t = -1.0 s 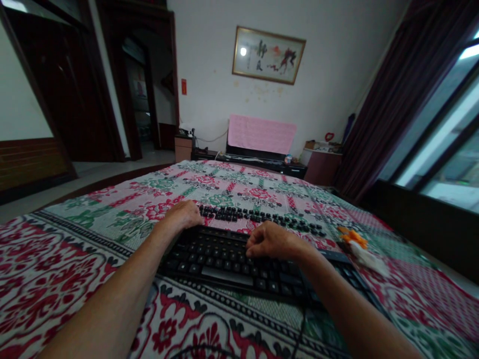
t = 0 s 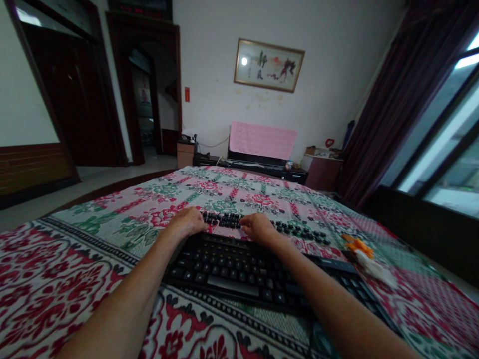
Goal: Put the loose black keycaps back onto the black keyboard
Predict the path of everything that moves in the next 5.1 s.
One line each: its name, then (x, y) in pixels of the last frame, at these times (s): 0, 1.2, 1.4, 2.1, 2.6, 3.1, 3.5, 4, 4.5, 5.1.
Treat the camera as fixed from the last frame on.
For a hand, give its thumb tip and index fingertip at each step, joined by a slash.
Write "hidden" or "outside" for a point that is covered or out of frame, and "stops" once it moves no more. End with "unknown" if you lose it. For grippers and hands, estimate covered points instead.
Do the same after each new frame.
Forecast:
black keycap: (239, 223) (246, 254) (245, 256) (245, 257) (244, 255) (244, 251) (244, 256) stops
left hand: (208, 226)/(202, 229) (207, 228)/(202, 229) (207, 228)/(202, 229) (208, 228)/(202, 229) (212, 230)/(207, 229) (238, 255)/(237, 257) (240, 256)/(239, 260) (246, 260)/(237, 261) (245, 262)/(237, 261) (243, 262)/(238, 261)
right hand: (247, 227)/(242, 228) (252, 259)/(248, 259) (251, 260)/(246, 257) (250, 262)/(246, 257) (250, 260)/(245, 257) (254, 260)/(249, 257) (251, 262)/(246, 258) (254, 262)/(252, 266) (251, 263)/(247, 262) (252, 261)/(248, 263)

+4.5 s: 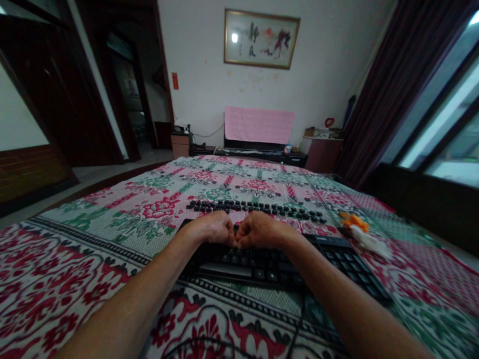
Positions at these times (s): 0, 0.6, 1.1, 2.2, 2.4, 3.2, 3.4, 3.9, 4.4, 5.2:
black keycap: (235, 243) (236, 243) (237, 243) (235, 243) (237, 242) (237, 243) (236, 243) (236, 241) (235, 239) (236, 231)
left hand: (237, 246)/(230, 246) (234, 246)/(231, 245) (235, 244)/(230, 245) (233, 245)/(231, 245) (234, 244)/(232, 245) (234, 244)/(233, 245) (233, 245)/(231, 245) (229, 242)/(231, 245) (228, 240)/(230, 243) (227, 238)/(232, 241)

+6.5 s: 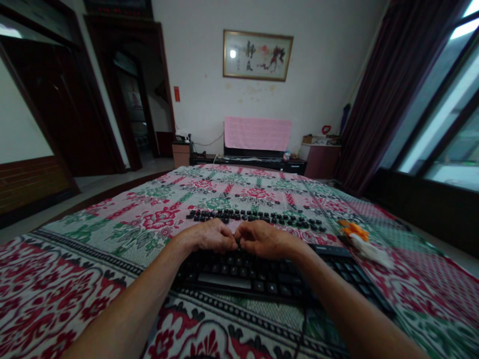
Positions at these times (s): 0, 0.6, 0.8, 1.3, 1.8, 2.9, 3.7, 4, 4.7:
right hand: (245, 244)/(238, 245) (242, 240)/(234, 240) (241, 240)/(234, 237) (241, 239)/(233, 236) (244, 245)/(239, 240) (247, 253)/(247, 256) (247, 251)/(244, 257) (245, 251)/(242, 255) (244, 255)/(240, 255)

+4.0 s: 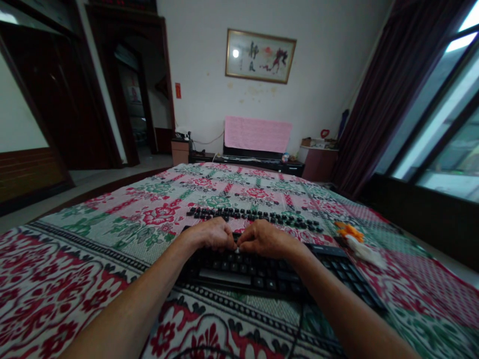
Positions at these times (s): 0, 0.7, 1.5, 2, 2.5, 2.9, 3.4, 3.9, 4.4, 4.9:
black keycap: (237, 245) (237, 246) (237, 246) (238, 247) (237, 236) stops
left hand: (235, 247)/(230, 251) (236, 246)/(228, 249) (236, 246)/(229, 250) (236, 249)/(231, 251) (235, 238)/(228, 243) (234, 238)/(228, 243) (233, 238)/(230, 243) (234, 231)/(233, 236) (230, 234)/(236, 234) (231, 235)/(237, 230)
right hand: (245, 248)/(242, 252) (245, 252)/(240, 252) (246, 251)/(244, 254) (246, 254)/(242, 257) (245, 238)/(236, 239) (245, 240)/(238, 242) (242, 241)/(236, 233) (241, 241)/(240, 238) (238, 242)/(241, 240) (243, 242)/(239, 241)

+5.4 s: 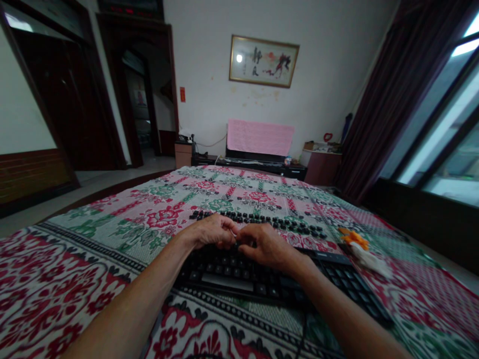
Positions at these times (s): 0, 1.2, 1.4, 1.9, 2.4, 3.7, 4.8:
black keycap: (238, 241) (241, 253) (241, 252) (240, 252) (240, 256) hidden hidden
left hand: (234, 241)/(240, 237) (236, 257)/(238, 256) (235, 256)/(238, 257) (235, 256)/(239, 257) (237, 254)/(238, 256) (203, 228)/(196, 234) (210, 224)/(204, 229)
right hand: (246, 247)/(240, 245) (246, 258)/(246, 257) (247, 256)/(249, 259) (247, 256)/(246, 258) (247, 257)/(245, 256) (261, 238)/(258, 245) (245, 233)/(242, 231)

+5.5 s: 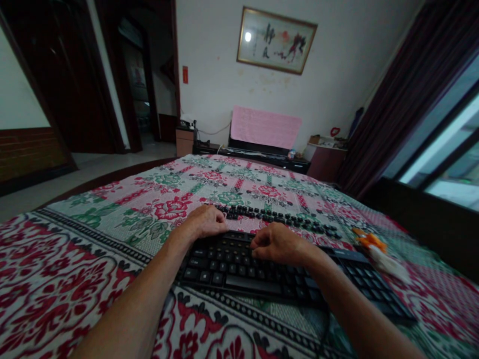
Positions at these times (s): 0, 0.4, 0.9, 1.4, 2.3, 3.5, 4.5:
black keycap: hidden hidden hidden (232, 215) (242, 225) (245, 254) (244, 255)
right hand: (259, 253)/(256, 255) (259, 254)/(257, 256) (255, 238)/(256, 247) (238, 218)/(237, 218) (246, 228)/(245, 231) (251, 253)/(249, 255) (252, 252)/(248, 252)

